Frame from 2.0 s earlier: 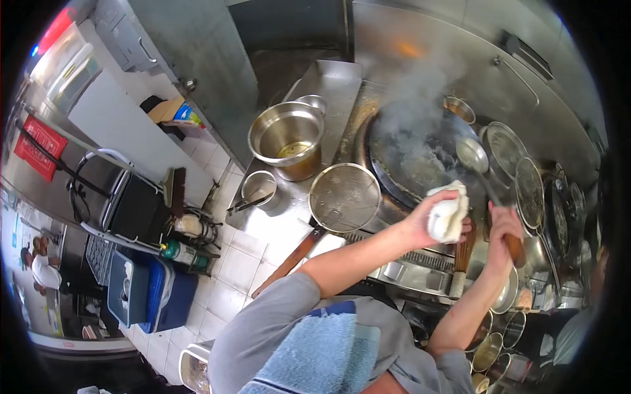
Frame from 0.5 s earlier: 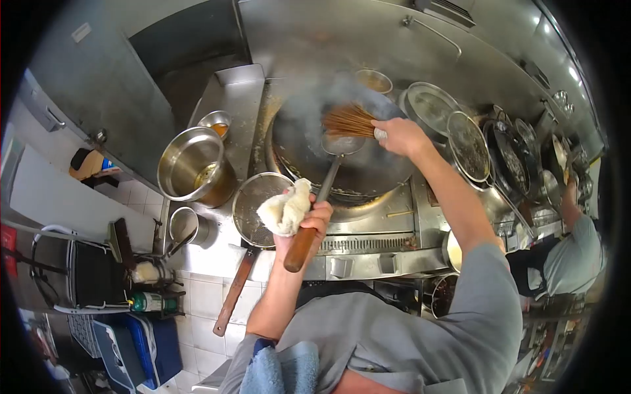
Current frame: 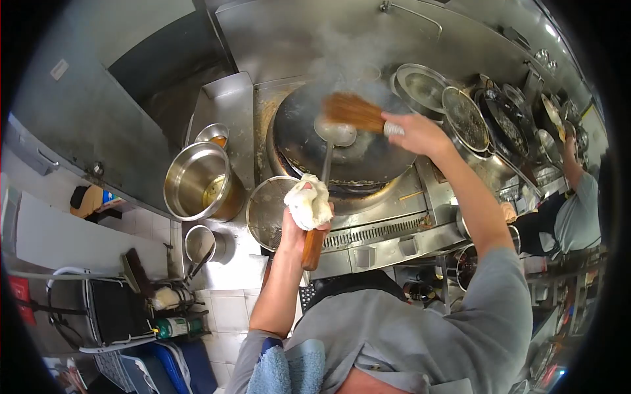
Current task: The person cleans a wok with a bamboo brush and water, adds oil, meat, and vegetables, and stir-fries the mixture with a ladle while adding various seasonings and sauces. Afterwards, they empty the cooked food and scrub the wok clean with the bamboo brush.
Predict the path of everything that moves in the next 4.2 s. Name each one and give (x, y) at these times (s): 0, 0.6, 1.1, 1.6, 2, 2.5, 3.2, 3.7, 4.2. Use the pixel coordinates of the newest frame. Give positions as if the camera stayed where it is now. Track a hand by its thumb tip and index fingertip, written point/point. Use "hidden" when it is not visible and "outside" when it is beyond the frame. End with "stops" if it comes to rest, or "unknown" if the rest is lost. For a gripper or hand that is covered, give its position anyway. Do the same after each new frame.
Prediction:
steel ladle with wooden handle: (326, 171) (349, 171) (309, 159) (304, 170) (306, 184) (304, 167) (320, 169) (310, 166) (322, 150)
white cloth: (309, 203) (314, 206) (306, 205) (278, 205) (283, 240) (292, 237) (305, 242) (296, 249) (314, 239)
bamboo wok brush: (361, 115) (373, 97) (358, 115) (376, 91) (413, 78) (426, 127) (434, 110) (443, 77) (386, 113)
left hand: (303, 184)/(317, 190) (309, 191)/(334, 197) (316, 210)/(305, 197) (276, 219)/(279, 210) (272, 246)/(278, 233) (289, 244)/(287, 228) (316, 247)/(308, 238) (302, 247)/(299, 234) (317, 236)/(312, 222)
right hand: (393, 144)/(382, 121) (402, 125)/(391, 105) (404, 140)/(390, 114) (405, 119)/(397, 96) (449, 124)/(438, 97) (455, 154)/(443, 124) (459, 142)/(451, 108) (471, 134)/(469, 99) (429, 145)/(423, 111)

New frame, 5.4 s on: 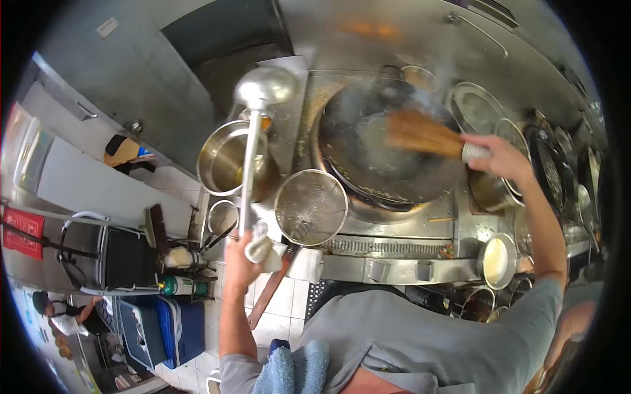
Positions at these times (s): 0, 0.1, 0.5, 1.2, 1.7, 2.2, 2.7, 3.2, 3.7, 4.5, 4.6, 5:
steel ladle with wooden handle: (249, 163) (217, 167) (223, 161) (221, 174) stops
white cloth: (261, 246) (230, 231) (226, 214) (362, 243) (389, 231) (392, 207) (344, 202) (350, 217) (348, 223) stops
bamboo wok brush: (434, 137) (396, 169) (421, 173) (396, 127) (407, 148) (434, 176) (439, 207) (388, 106) (406, 185) (404, 194) (439, 200) (468, 191)
black wok: (390, 143) (390, 143) (390, 143) (390, 143) (390, 143) (388, 141) (364, 116) (363, 112) (363, 114) (380, 115) (376, 114) (382, 117)
left hand: (268, 249)/(260, 234) (241, 236)/(232, 224) (228, 211)/(222, 201) (351, 216)/(377, 221) (376, 207)/(397, 215) (392, 191)/(396, 193) (348, 194)/(349, 187) (353, 212)/(351, 203) (353, 220)/(349, 210) stops
right hand: (471, 162)/(458, 135) (437, 168)/(422, 145) (451, 185)/(440, 165) (421, 144)/(414, 124) (448, 161)/(432, 140) (473, 199)/(458, 172) (433, 256)/(443, 236) (409, 187)/(423, 143) (437, 217)/(432, 182) (442, 219)/(438, 184) (459, 232)/(449, 196) (485, 224)/(475, 190)

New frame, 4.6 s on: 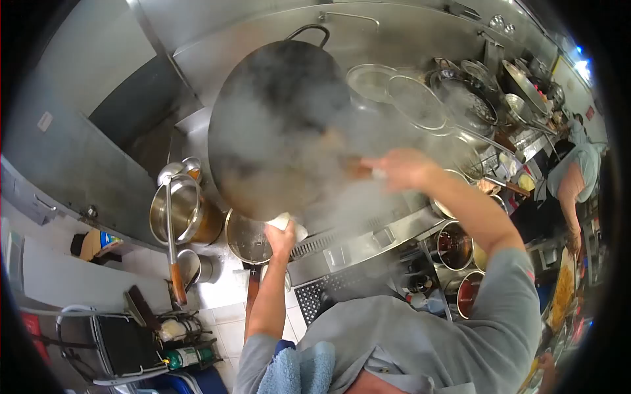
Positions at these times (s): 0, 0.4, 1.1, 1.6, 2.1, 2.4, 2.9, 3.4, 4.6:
white cloth: (287, 226) (287, 225) (302, 205) (280, 231) (262, 275) (270, 242) (274, 235) (268, 263) (274, 284)
bamboo wok brush: (355, 167) (378, 148) (409, 195) (390, 202) stops
black wok: (280, 128) (286, 128) (296, 144) stops
mesh strainer with metal handle: (418, 102) (418, 102) (418, 102) (418, 102) (409, 101) (421, 79) (476, 155) hidden (420, 106)
left hand: (289, 220)/(281, 213) (292, 218)/(284, 213) (294, 189)/(300, 190) (280, 213)/(286, 211) (258, 257)/(264, 254) (273, 225)/(277, 224) (279, 219)/(281, 216) (264, 248)/(271, 245) (270, 281)/(266, 273)
right hand: (380, 180)/(355, 157) (402, 163)/(377, 141) (411, 226)/(420, 204) (452, 172)/(453, 150) (486, 168)/(485, 167) (488, 159)/(484, 152) (517, 216)/(514, 206) (512, 219)/(511, 216) (254, 234)/(249, 226)

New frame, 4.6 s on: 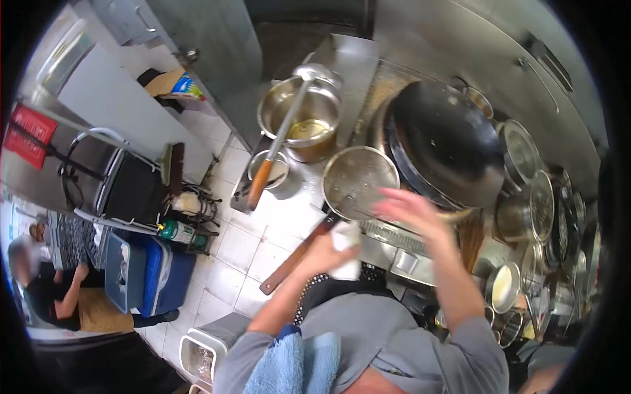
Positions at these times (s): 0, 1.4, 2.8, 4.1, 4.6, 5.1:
steel ladle with wooden handle: (284, 130) (362, 149) (493, 194) outside outside outside
white cloth: (346, 248) (375, 255) stops
steel oil pot: (300, 118) (309, 124) (315, 115) stops
left hand: (357, 249)/(355, 237) (297, 158)/(293, 161) (433, 318)/(431, 311) outside outside outside
right hand: (397, 206)/(388, 191) (378, 178)/(371, 170) (486, 232)/(494, 206) outside outside outside

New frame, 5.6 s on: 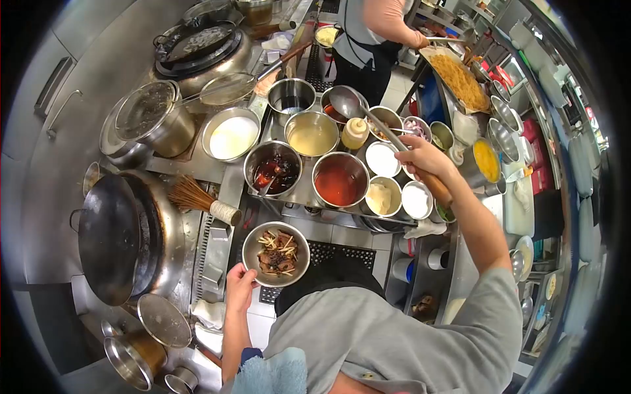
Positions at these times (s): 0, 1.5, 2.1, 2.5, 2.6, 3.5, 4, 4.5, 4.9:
steel ladle with wooden handle: (392, 137) (124, 257) (129, 240) (186, 257) hidden hidden hidden (138, 234) (150, 225)
steel bowl for meat: (276, 254) (107, 255) (87, 237) (188, 296) (236, 313) (517, 305) hidden hidden hidden
steel bowl for green peppers: (497, 306) (497, 306) (497, 306) (497, 306) (497, 306) (493, 285) (433, 241) (88, 289) (83, 247)
dark meat pieces with ginger: (277, 252) (109, 241) (123, 245) (123, 245) (123, 245) (123, 245) (123, 245) (123, 245) hidden
sliced green peppers: (497, 305) (497, 305) (497, 305) (497, 305) (497, 305) (483, 288) (421, 228) (91, 286) (121, 240)
left hand: (255, 271)/(252, 273) (102, 263)/(102, 259) (96, 254)/(87, 245) (158, 226)/(150, 205) (205, 229)/(201, 207) (518, 295)/(515, 289) (409, 268)/(401, 240) (106, 304)/(95, 302) (92, 263)/(78, 256)
right hand: (397, 156)/(393, 147) (171, 262)/(158, 239) (177, 265)/(163, 245) (330, 232)/(325, 213) (404, 239)/(398, 232) (487, 302)/(485, 304) (460, 251)/(464, 252) (163, 251)/(149, 228) (176, 246)/(165, 224)

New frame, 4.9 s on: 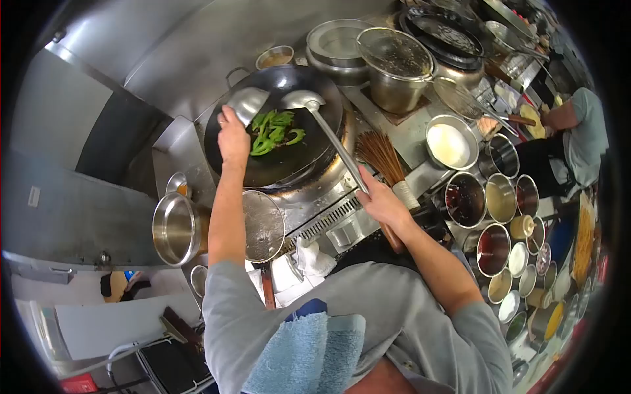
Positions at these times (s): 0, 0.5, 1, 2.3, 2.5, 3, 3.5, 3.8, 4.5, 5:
steel ladle with wooden handle: (341, 151) (415, 164) (520, 335) (500, 257) (433, 199) (519, 260) (548, 250) (555, 251) (447, 143) (344, 48)
steel bowl for green peppers: (245, 106) (404, 253) (499, 364) hidden hidden hidden hidden hidden hidden hidden
left hand: (236, 127)/(225, 108) (274, 137)/(267, 123) (471, 321)/(471, 319) (355, 264)/(359, 255) (305, 185)/(298, 176) (309, 167)/(303, 177) (308, 169)/(302, 172) (307, 169)/(301, 171) (306, 170)/(303, 178) (307, 169)/(304, 177)
right hand: (359, 193)/(362, 166) (414, 238)/(425, 201) (492, 383)/(503, 349) (505, 327)/(493, 305) (467, 267)/(440, 242) (520, 311)/(515, 291) (544, 269)/(544, 269) (554, 277)/(553, 272) (496, 220)/(476, 181) (338, 63)/(342, 60)

